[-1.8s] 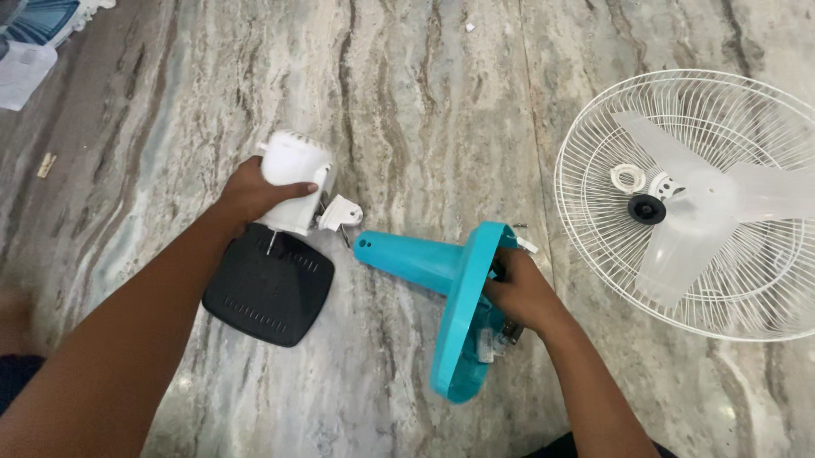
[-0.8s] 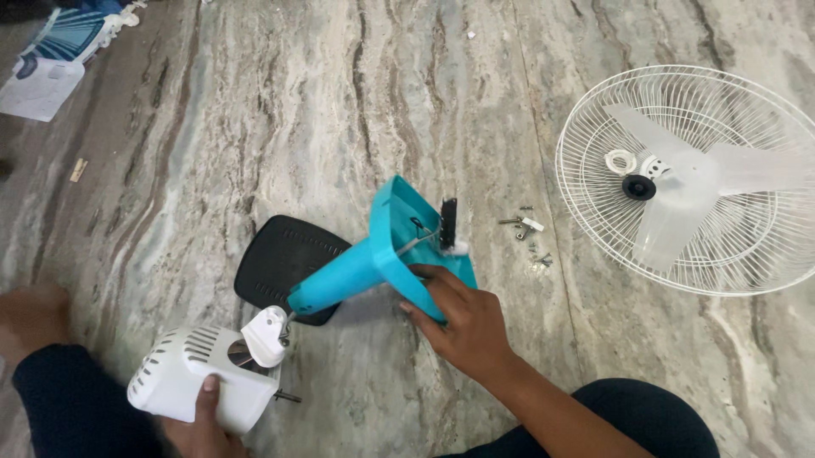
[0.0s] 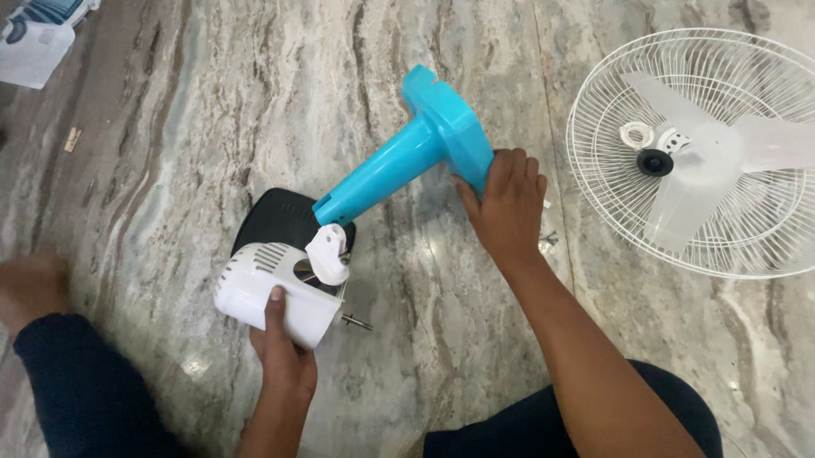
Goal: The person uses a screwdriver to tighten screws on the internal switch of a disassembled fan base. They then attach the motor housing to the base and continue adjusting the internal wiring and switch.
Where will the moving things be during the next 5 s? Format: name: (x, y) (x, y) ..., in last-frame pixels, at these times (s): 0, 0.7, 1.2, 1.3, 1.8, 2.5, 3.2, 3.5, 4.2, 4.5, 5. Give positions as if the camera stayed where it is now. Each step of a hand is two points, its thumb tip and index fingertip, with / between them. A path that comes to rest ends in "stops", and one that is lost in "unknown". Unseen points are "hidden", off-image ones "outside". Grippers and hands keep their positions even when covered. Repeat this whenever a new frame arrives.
white fan motor housing: (278, 294) (288, 277) (322, 272) (331, 269) (339, 267) (347, 273) (349, 257) (362, 260) (375, 272) (383, 277) (387, 262)
teal plastic fan base: (430, 137) (455, 134) (392, 133) stops
small green-handled screwdriver: hidden hidden (474, 202) (447, 228) (444, 239) (442, 263) (437, 251) (454, 228) (452, 232) (453, 232) (467, 214)
left hand: (278, 293)/(265, 279) (292, 275)/(270, 262) (322, 277)/(312, 260) (336, 273)/(320, 259) (354, 268)/(323, 252) (349, 268)/(345, 259) (383, 275)/(335, 237) (368, 258)/(346, 244) (357, 257)/(367, 264) (354, 253)/(374, 268) (357, 223)/(382, 246)
right hand: (456, 182)/(490, 161) (495, 197)/(521, 196) (446, 200)/(450, 217) (415, 239)/(423, 242) (414, 255)/(414, 251) (412, 288)/(404, 262) (415, 265)/(414, 262) (427, 238)/(429, 244) (424, 234)/(429, 247) (424, 235)/(427, 246) (443, 219)/(448, 241)

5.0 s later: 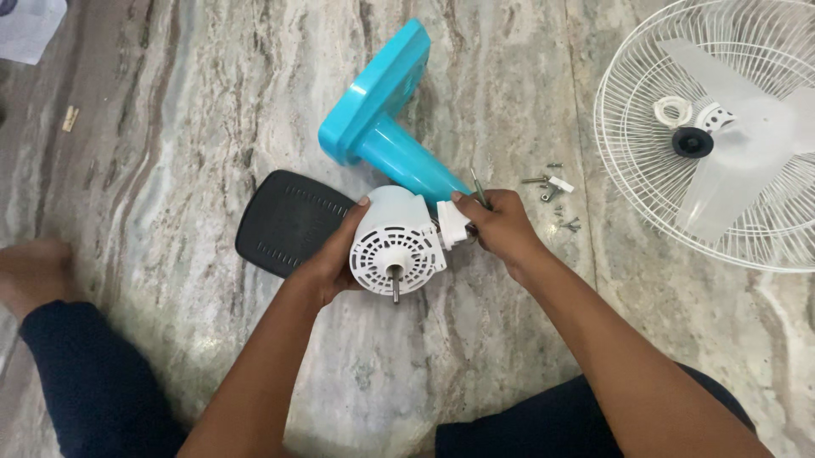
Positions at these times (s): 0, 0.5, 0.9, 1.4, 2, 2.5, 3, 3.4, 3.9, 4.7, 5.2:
white fan motor housing: (395, 242) (401, 241) (394, 225) (392, 214) (399, 215) (402, 213) (408, 213) (405, 213) (411, 217) (384, 263) (375, 283)
small green-handled screwdriver: (480, 191) (471, 198) (466, 200) (460, 213) (470, 205) (481, 212) (483, 203) (483, 208) (487, 214) (479, 232) (475, 233)
left hand: (363, 201)/(390, 224) (443, 312)/(401, 209) (410, 288)/(398, 221) (397, 273)/(394, 205) (418, 278)/(412, 209) (415, 277)/(409, 210) (428, 297)/(421, 209) (410, 295)/(421, 208) (419, 231)/(368, 205) (415, 307)/(358, 248) (406, 317)/(335, 260)
right hand: (455, 197)/(459, 220) (447, 200)/(450, 223) (438, 212)/(448, 225) (443, 228)/(453, 213) (462, 214)/(472, 211) (468, 227)/(469, 221) (474, 219)/(477, 216) (471, 228)/(469, 217) (476, 240)/(474, 224) (478, 261)/(469, 244) (469, 265)/(465, 247)

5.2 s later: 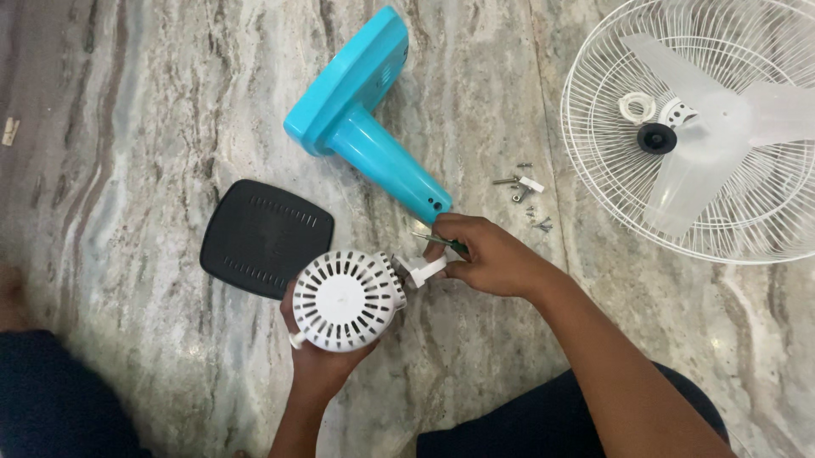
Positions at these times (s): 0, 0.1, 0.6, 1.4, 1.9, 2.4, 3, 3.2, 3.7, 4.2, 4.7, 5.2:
white fan motor housing: (346, 299) (348, 312) (363, 337) (375, 333) (424, 325) (432, 324) (421, 328) (415, 326) (424, 322) (428, 324) (314, 288) (283, 279)
teal plastic fan base: (352, 106) (352, 106) (352, 106) (352, 106) (352, 106) (352, 106) (352, 106) (352, 106) (352, 106) (352, 106) (352, 106) (332, 110)
small green-handled screwdriver: (447, 243) (445, 244) (428, 249) (423, 237) (410, 239) (410, 233) (410, 233) (407, 234) (425, 230) (444, 207) (461, 196) (507, 150)
left hand: (380, 332)/(304, 276) (380, 335)/(304, 286) (385, 350)/(322, 328) (385, 348)/(340, 333) (371, 337)/(366, 313) (400, 313)/(395, 290) (399, 315)/(345, 271) (402, 346)/(362, 278) (431, 346)/(372, 269) (399, 333)/(443, 300) (273, 289)/(344, 275) (354, 158)/(287, 134)
right hand: (442, 276)/(438, 258) (441, 275)/(431, 259) (432, 271)/(406, 259) (400, 250)/(403, 246) (393, 251)/(389, 245) (391, 249)/(389, 243) (390, 249)/(390, 241) (389, 249)/(387, 247) (402, 242)/(410, 242) (430, 207)/(433, 223) (447, 196)/(444, 209) (497, 150)/(484, 166)

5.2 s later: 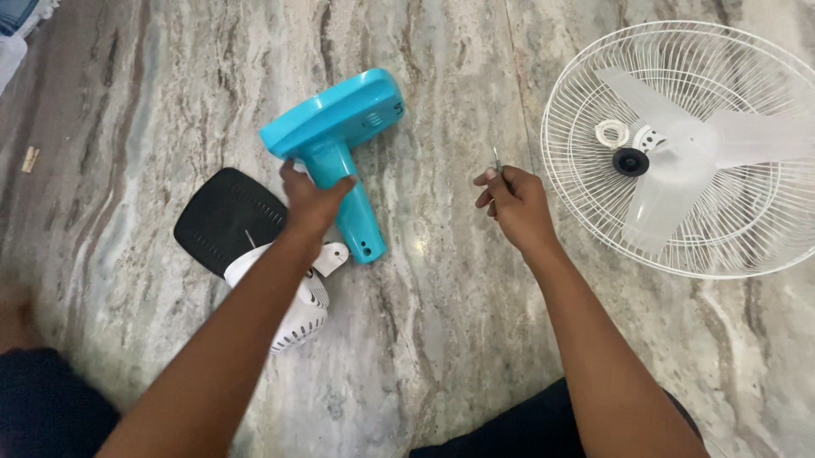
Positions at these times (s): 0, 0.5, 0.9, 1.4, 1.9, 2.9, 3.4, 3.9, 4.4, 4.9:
white fan motor housing: (287, 299) (287, 299) (287, 299) (287, 262) (264, 203) stops
teal plastic fan base: (332, 135) (398, 115) (417, 201) (423, 171) (385, 177) (393, 188) (382, 199) (409, 223) (387, 215) (383, 211)
small green-handled screwdriver: (499, 172) (519, 189) (514, 169) hidden hidden (464, 205) (462, 211) (481, 210) (519, 208) (465, 224)
black push-button switch block: hidden (467, 175) (467, 175) (467, 175) (467, 175) (431, 211) (417, 216) (434, 239) (455, 223) (419, 229)
left hand: (354, 179)/(291, 156) (392, 163)/(360, 125) (379, 236)/(353, 181) (331, 295)/(306, 249) (362, 213)/(355, 191) (359, 217)/(378, 208) (346, 225)/(365, 216) (359, 236)/(379, 239) (344, 236)/(364, 235) (348, 230)/(371, 230)
right hand: (489, 171)/(478, 187) (521, 147)/(497, 175) (493, 178)/(485, 169) (500, 180)/(492, 166) (468, 182)/(479, 164) (434, 225)/(452, 189) (433, 233)/(424, 191) (454, 232)/(443, 224) (480, 228)/(467, 209) (444, 239)/(434, 210)

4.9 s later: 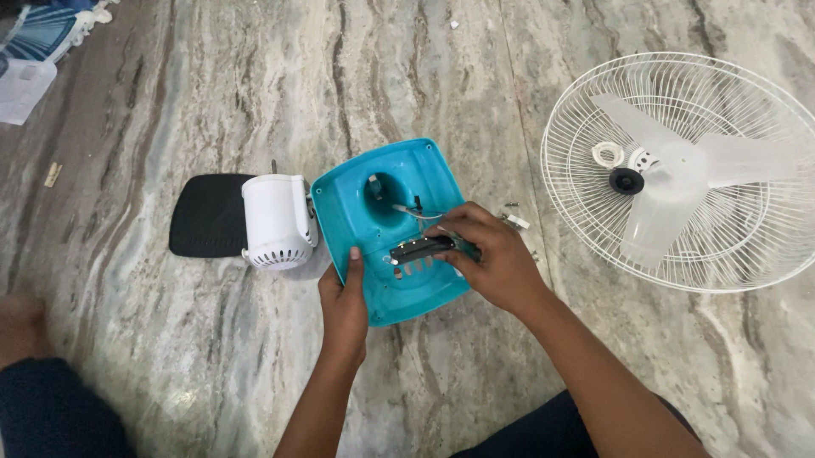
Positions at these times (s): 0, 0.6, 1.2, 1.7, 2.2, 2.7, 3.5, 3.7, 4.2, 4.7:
teal plastic fan base: (390, 232) (399, 225) (399, 229) (395, 223) (394, 223) (403, 231) (400, 222) (400, 222) (410, 229) (410, 235)
small green-handled screwdriver: (462, 244) (464, 243) (459, 242) (449, 246) (476, 228) (460, 231) (453, 236) (466, 219) (437, 246) (423, 236)
black push-button switch block: (422, 248) (427, 248) (423, 261) (424, 267) (421, 265) (427, 269) (430, 264) (430, 263) (419, 278) (423, 282)
white cylindrical capacitor: hidden hidden hidden hidden (458, 247) (463, 240) (471, 230) (473, 228) (432, 256) (428, 240)
left hand: (352, 249)/(372, 249) (404, 269)/(380, 248) (404, 277)/(378, 252) (409, 283)/(374, 245) (404, 283)/(367, 248) (414, 286)/(379, 254) (415, 279)/(376, 245) (417, 280)/(378, 246) (419, 288)/(385, 253) (419, 293)/(391, 261)
right hand: (443, 258)/(433, 231) (448, 258)/(439, 231) (443, 268)/(451, 243) (447, 274)/(450, 250) (442, 246)/(461, 222) (440, 246)/(452, 236) (465, 264)/(470, 236) (474, 255)/(475, 218) (427, 277)/(427, 234) (428, 254)/(421, 228)

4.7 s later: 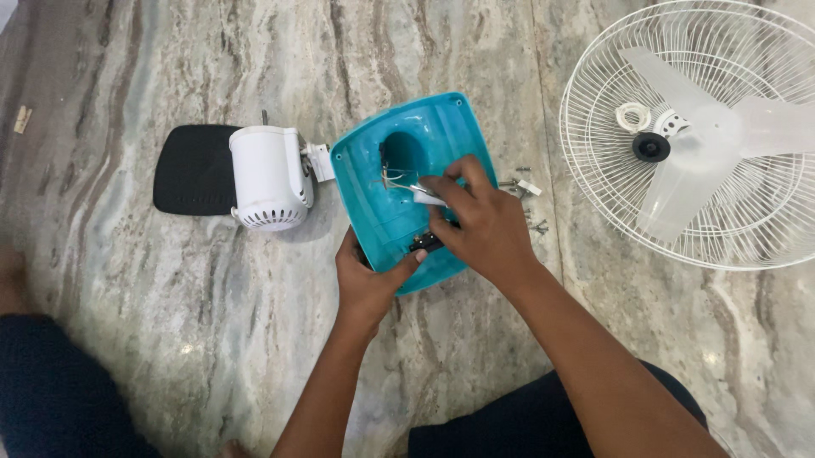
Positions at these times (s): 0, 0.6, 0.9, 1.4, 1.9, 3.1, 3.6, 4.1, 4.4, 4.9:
teal plastic fan base: (411, 191) (421, 198) (431, 205) (431, 206) (408, 180) (403, 182) (400, 184) (409, 184) (417, 179) (412, 205)
small green-handled screwdriver: (427, 192) (433, 188) (430, 192) (472, 201) (453, 197) (455, 171) (479, 190) (461, 186) (481, 175) (463, 207)
black push-button switch block: (427, 242) (435, 247) (436, 252) (439, 249) (422, 225) (425, 222) (425, 223) (428, 226) (432, 233) (417, 251)
white cylindrical capacitor: (430, 197) (424, 185) (429, 200) (432, 207) (414, 204) (447, 186) (446, 198) (443, 203) (468, 215) (460, 243)
left hand: (421, 254)/(390, 219) (426, 260)/(399, 226) (428, 264)/(408, 229) (427, 264)/(408, 229) (412, 238)/(387, 213) (412, 240)/(393, 222) (412, 241)/(397, 227) (415, 242)/(396, 227) (411, 250)/(356, 191) (397, 265)/(385, 242)
right hand: (431, 212)/(425, 183) (429, 199)/(425, 176) (430, 215)/(427, 182) (424, 218)/(427, 170) (436, 209)/(440, 200) (449, 206)/(460, 181) (459, 198)/(458, 169) (452, 199)/(452, 191) (459, 198)/(456, 199) (438, 228)/(440, 229)

